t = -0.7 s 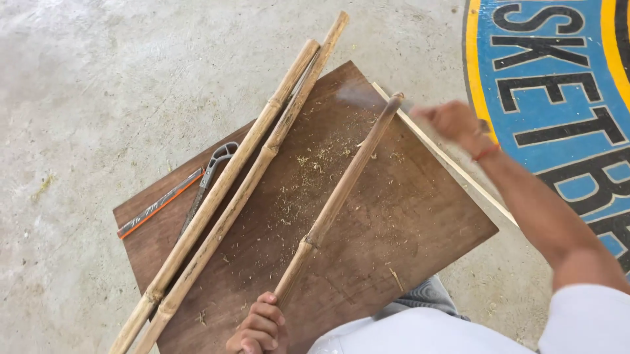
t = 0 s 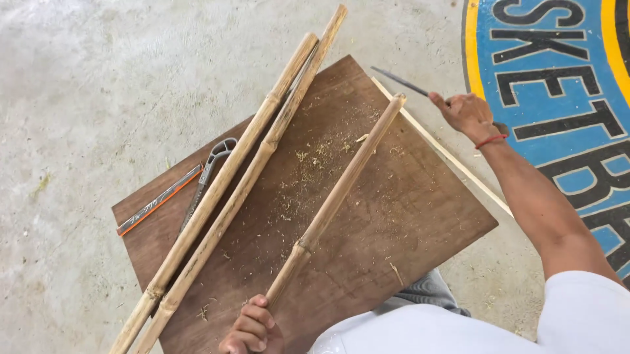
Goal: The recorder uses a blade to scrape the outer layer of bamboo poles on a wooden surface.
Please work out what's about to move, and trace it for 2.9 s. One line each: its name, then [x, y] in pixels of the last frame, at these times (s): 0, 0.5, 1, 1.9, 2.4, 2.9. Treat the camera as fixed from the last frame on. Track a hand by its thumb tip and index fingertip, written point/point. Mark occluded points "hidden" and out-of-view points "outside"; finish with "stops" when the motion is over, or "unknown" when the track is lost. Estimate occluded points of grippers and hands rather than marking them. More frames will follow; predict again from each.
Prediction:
bamboo pole: [311, 236] [266, 221] [262, 263] [260, 270] [266, 236] [255, 224]
long machete blade: [411, 87] [399, 94] [318, 146] [327, 143] [315, 151] [310, 102]
left hand: [238, 340]/[261, 343] [254, 221]/[265, 219] [286, 229]/[292, 226] [305, 226]/[303, 221] [311, 214]/[311, 204] [237, 300]/[223, 254]
right hand: [432, 99]/[453, 124] [419, 114]/[433, 130] [358, 166]/[367, 180] [353, 169]/[371, 178] [340, 169]/[355, 159] [330, 143]/[330, 121]

